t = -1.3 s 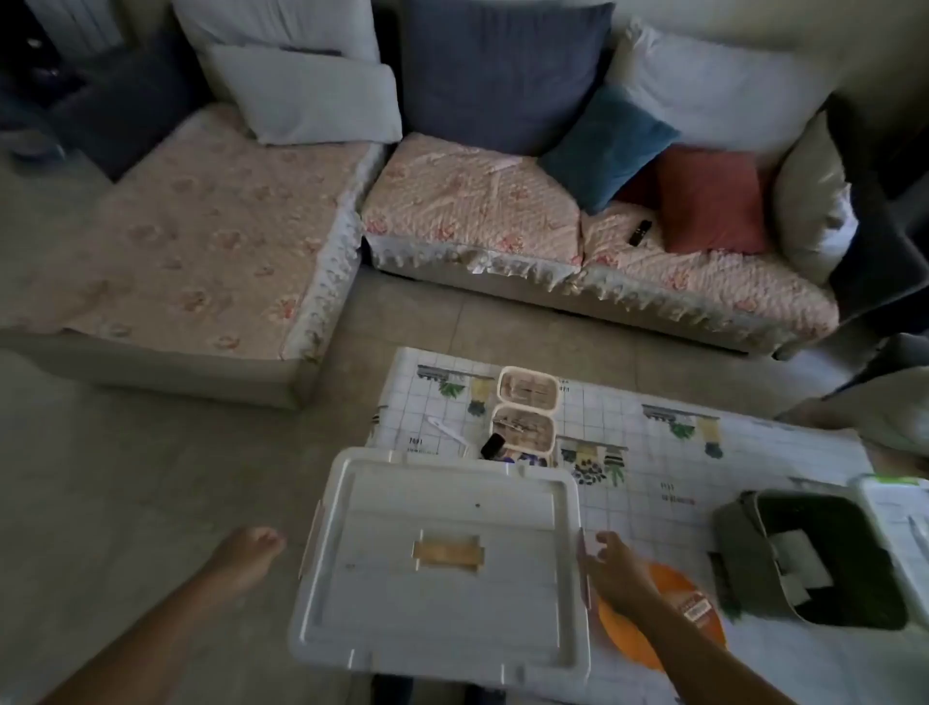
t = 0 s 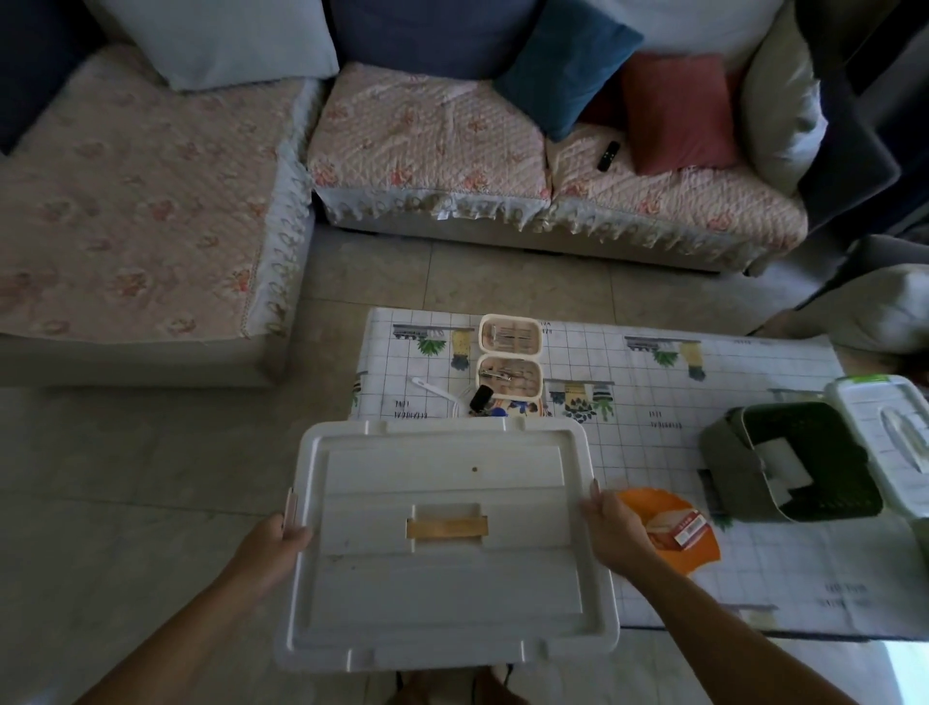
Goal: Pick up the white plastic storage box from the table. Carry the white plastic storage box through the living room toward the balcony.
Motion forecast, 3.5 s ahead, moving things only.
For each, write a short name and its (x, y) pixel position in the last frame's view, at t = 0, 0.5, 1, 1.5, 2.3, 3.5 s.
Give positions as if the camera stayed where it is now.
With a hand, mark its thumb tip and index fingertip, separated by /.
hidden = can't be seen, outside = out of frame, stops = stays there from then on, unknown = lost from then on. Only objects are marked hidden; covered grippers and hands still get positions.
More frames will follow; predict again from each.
white plastic storage box: (449, 538) (503, 540) (717, 604) outside outside outside
left hand: (306, 527)/(296, 544) (344, 469)/(325, 494) (563, 445)/(546, 474) (889, 544)/(897, 577) outside outside
right hand: (585, 501)/(587, 523) (686, 532)/(676, 553) outside outside outside outside

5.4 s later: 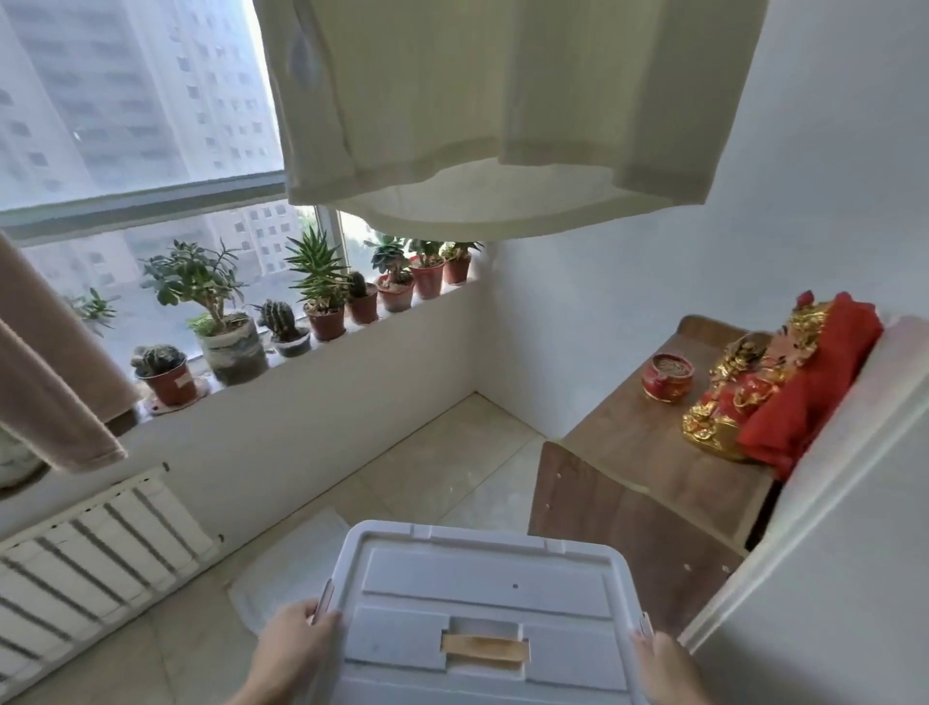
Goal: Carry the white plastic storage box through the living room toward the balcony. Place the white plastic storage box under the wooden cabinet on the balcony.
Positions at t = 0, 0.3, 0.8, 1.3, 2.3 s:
white plastic storage box: (483, 640) (519, 612) (531, 584) (525, 598) (523, 656)
left hand: (334, 610)/(321, 649) (389, 563)/(388, 584) (445, 502)/(439, 520) (465, 520)/(461, 526) (479, 588)/(476, 593)
right hand: (637, 627)/(650, 617) (669, 620)/(676, 625) (682, 652)/(675, 679) (648, 676)/(635, 690) outside

